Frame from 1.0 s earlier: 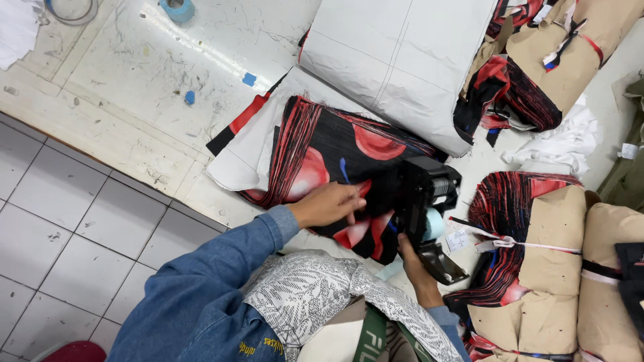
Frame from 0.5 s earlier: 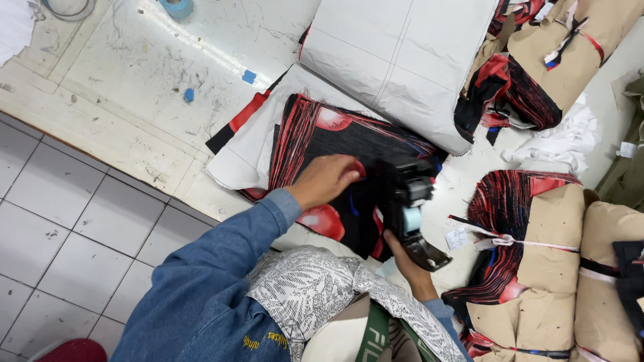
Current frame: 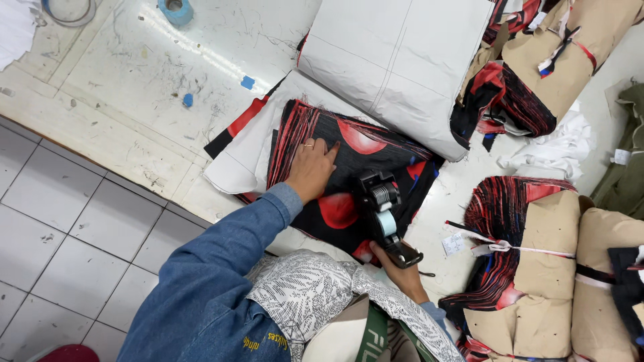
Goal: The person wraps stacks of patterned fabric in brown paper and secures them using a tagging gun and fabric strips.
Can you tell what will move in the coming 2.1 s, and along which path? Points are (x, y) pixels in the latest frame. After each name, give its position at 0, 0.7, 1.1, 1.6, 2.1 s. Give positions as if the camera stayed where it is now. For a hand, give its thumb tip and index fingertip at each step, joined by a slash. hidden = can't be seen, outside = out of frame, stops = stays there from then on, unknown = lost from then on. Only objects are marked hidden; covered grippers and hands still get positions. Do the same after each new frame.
black label gun with blue sticker roll: (383, 216) (419, 212) (422, 214) (400, 216) (382, 220)
black and red patterned fabric layers: (347, 183) (356, 196) (355, 193) (350, 194) (344, 182)
left hand: (340, 174)/(339, 159) (359, 198)/(351, 194) (363, 204)/(358, 203) (354, 187)/(352, 178) (340, 178)/(337, 163)
right hand: (370, 249)/(379, 252) (392, 239)/(394, 246) (395, 242)/(396, 251) (383, 244)/(389, 237) (374, 249)/(379, 248)

